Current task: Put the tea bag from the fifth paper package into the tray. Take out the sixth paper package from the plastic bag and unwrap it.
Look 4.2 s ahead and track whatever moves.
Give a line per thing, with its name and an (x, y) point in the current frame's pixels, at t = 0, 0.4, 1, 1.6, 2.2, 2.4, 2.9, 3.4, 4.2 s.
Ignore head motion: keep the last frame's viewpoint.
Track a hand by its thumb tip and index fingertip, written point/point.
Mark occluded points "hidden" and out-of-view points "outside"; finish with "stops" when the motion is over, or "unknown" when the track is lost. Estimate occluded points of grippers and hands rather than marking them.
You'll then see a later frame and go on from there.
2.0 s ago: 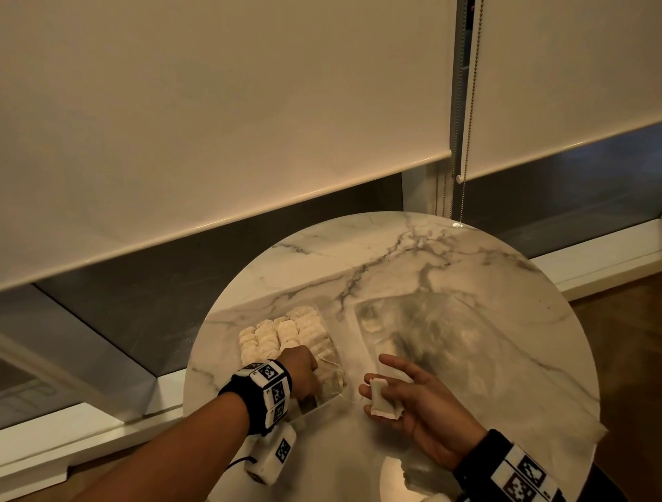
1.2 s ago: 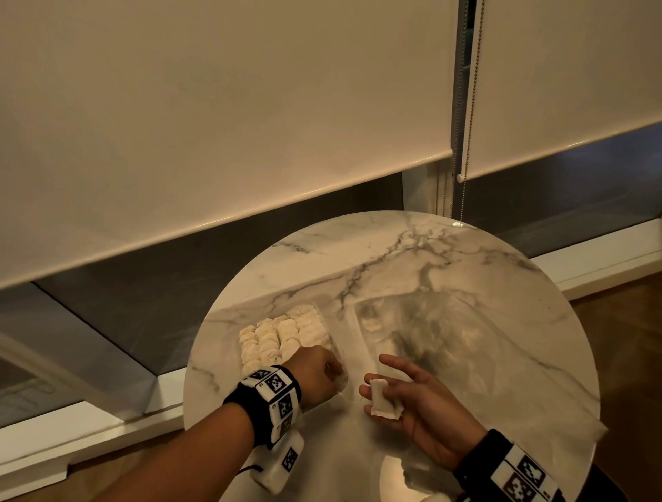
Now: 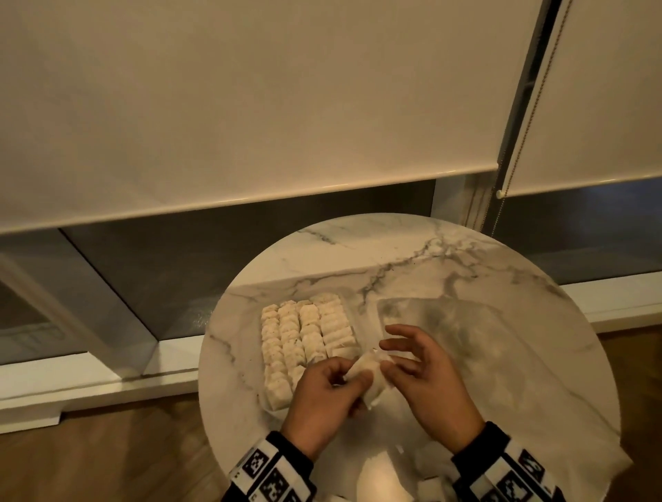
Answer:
white tea bag: (369, 375) (343, 363) (334, 383) (338, 372) stops
left hand: (368, 373)/(370, 375) (340, 377)/(334, 373) (311, 401)/(312, 393) (348, 402)/(348, 387) (347, 407)/(350, 391) (351, 404)/(352, 388) (351, 405)/(353, 387) (351, 409)/(354, 383) (505, 501)/(503, 441)
right hand: (384, 367)/(385, 333) (354, 346)/(352, 351) (332, 369)/(326, 371) (346, 342)/(323, 342) (343, 381)/(349, 366) (345, 379)/(349, 366) (345, 379)/(348, 373) (344, 378)/(359, 359) (516, 342)/(508, 334)

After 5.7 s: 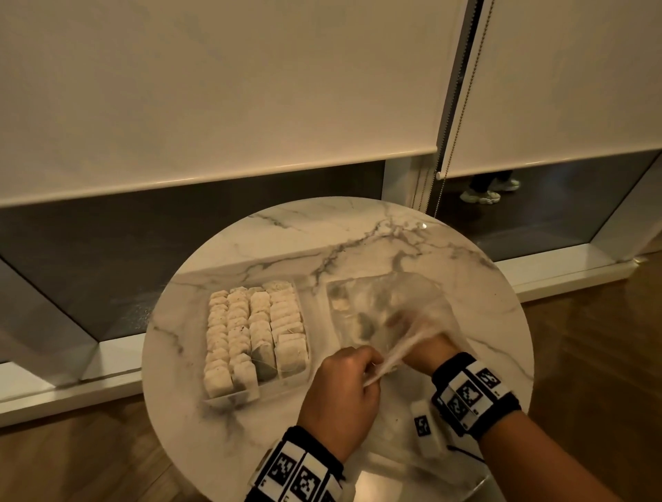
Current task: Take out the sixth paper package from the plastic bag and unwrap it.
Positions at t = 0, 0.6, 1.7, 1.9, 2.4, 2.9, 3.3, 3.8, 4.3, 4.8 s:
translucent plastic bag: (398, 326) (384, 318) (387, 308) (393, 306) (397, 305) (402, 307) (404, 305) (381, 297) (383, 312) (403, 318)
bunch of tea bags: hidden hidden hidden hidden hidden hidden hidden hidden (395, 320) (413, 357)
left hand: (378, 372)/(390, 363) (351, 355)/(365, 345) (351, 345)/(368, 333) (354, 344)/(371, 334) (359, 348)/(376, 340) (365, 352)/(382, 345) (375, 350)/(389, 341) (383, 356)/(381, 321) (369, 358)/(378, 343) (357, 338)/(360, 345)
right hand: (399, 347)/(394, 327) (362, 326)/(384, 331) (382, 309)/(394, 300) (393, 307)/(396, 286) (397, 306)/(414, 290) (429, 299)/(433, 295) (414, 293)/(425, 289) (380, 283)/(372, 265) (382, 325)/(382, 318) (407, 364)/(393, 360)

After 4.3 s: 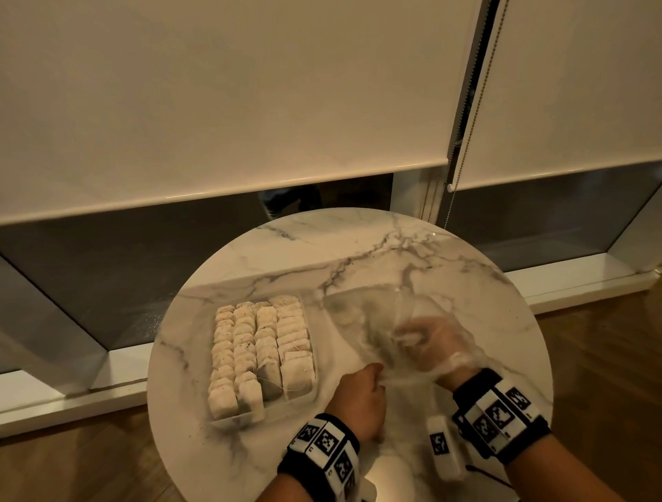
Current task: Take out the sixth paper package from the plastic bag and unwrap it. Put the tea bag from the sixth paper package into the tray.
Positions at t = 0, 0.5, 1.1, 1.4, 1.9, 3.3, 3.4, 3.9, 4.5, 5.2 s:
translucent plastic bag: (393, 331) (413, 337) (401, 307) (392, 326) (415, 346) (415, 312) stops
bunch of tea bags: (405, 340) (426, 384) (417, 273) (435, 319) (466, 308) (328, 386) (328, 386) (328, 393) (332, 400) (332, 402)
left hand: (378, 379)/(388, 362) (365, 358)/(369, 365) (362, 288)/(358, 270) (385, 349)/(379, 345) (398, 334)/(404, 336) (335, 360)/(351, 364) (335, 358)/(352, 364) (333, 358)/(356, 364) (337, 357)/(355, 374) (340, 355)/(353, 360)
right hand: (392, 345)/(392, 336) (418, 391)/(404, 387) (422, 268)/(411, 252) (437, 309)/(416, 293) (492, 304)/(467, 278) (332, 401)/(307, 375) (332, 401)/(307, 375) (327, 397)/(310, 394) (329, 380)/(326, 384) (331, 378)/(335, 360)

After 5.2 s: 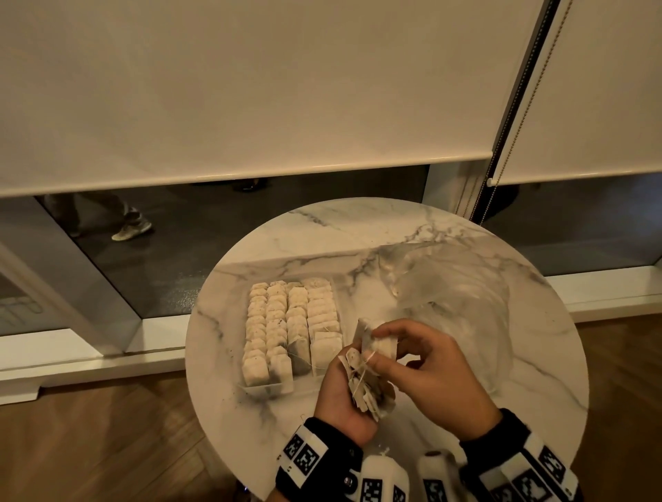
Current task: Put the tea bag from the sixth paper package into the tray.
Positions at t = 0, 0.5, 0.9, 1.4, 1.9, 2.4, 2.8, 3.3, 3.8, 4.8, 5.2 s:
bunch of tea bags: (364, 381) (361, 380) (355, 379) (322, 370) (306, 372) (303, 374) (268, 372) (245, 375) (238, 375) (270, 376) (300, 379)
white tea bag: (383, 348) (397, 332) (395, 329) (378, 327) (348, 311) (327, 329) (318, 317) (312, 327) (305, 360) hidden hidden
white tea bag: hidden hidden hidden hidden hidden hidden hidden hidden hidden (275, 346) (304, 346)
left hand: (376, 337)/(387, 344) (362, 343)/(379, 340) (353, 343)/(368, 340) (319, 337)/(333, 329) (300, 335)/(313, 326) (298, 336)/(314, 323) (262, 339)/(277, 326) (243, 340)/(254, 330) (231, 347)/(240, 332) (264, 342)/(279, 327) (295, 333)/(307, 333)
right hand: (369, 356)/(373, 340) (396, 338)/(396, 320) (396, 335)/(401, 300) (375, 314)/(377, 309) (347, 305)/(347, 301) (324, 312)/(325, 307) (328, 302)/(324, 294) (311, 317)/(310, 319) (307, 346)/(302, 347) (299, 314)/(300, 320) (302, 340)/(317, 339)

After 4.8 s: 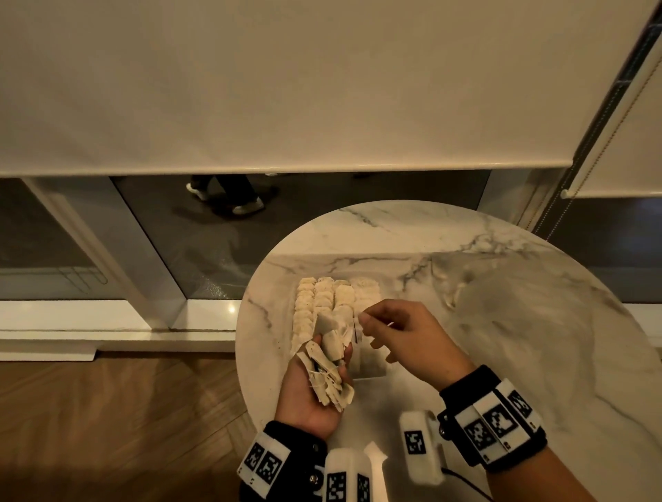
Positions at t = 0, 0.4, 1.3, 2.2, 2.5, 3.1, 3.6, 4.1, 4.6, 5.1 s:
bunch of tea bags: (326, 375) (354, 382) (346, 380) (319, 372) (307, 371) (294, 372) stops
white tea bag: (333, 345) (363, 349) (355, 348) (382, 312) (375, 331) (355, 353) (348, 359) (347, 359) (344, 359) (341, 363)
white tea bag: hidden hidden (345, 321) (318, 320) (306, 319) (292, 321) stops
left hand: (322, 339)/(338, 326) (352, 335)/(363, 335) (339, 329)/(356, 327) (317, 332)/(330, 332) (298, 331)/(311, 328) (285, 330)/(296, 326) (286, 334)/(292, 329) stops
right hand: (360, 315)/(360, 322) (363, 343)/(377, 344) (360, 344)/(368, 346) (381, 307)/(374, 280) (372, 316)/(380, 311) (359, 336)/(359, 332) (357, 352)/(349, 349) (354, 361)/(353, 340) (360, 354)/(353, 339) (350, 360)/(340, 367)

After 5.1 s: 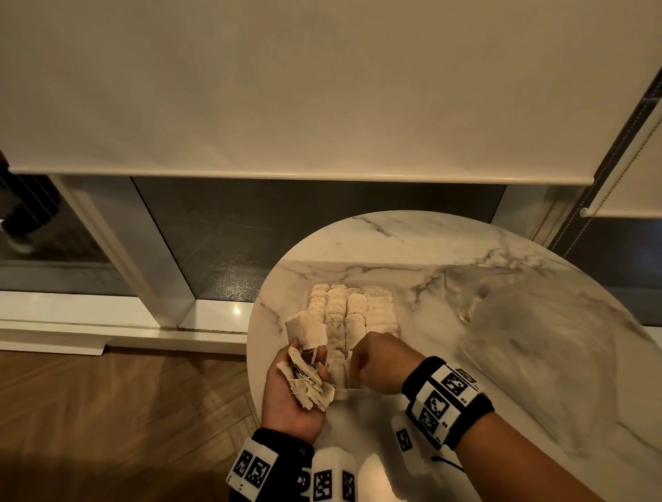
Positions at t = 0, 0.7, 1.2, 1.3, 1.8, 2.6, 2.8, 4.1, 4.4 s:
bunch of tea bags: (306, 380) (308, 379) (340, 388) (341, 389) (306, 381) (307, 383) stops
white tea bag: (306, 329) (308, 330) (344, 326) (351, 327) (381, 338) (383, 367) (383, 358) stops
left hand: (299, 339)/(303, 332) (300, 339)/(308, 332) (341, 335)/(350, 338) (344, 336)/(353, 339) (305, 340)/(312, 340) (309, 341)/(314, 340) stops
right hand: (362, 369)/(352, 377) (349, 358)/(341, 363) (345, 313)/(357, 336) (354, 314)/(354, 321) (380, 319)/(377, 322) (391, 347)/(373, 342) (375, 375)/(389, 391) (357, 374)/(382, 391) (358, 379)/(383, 390)

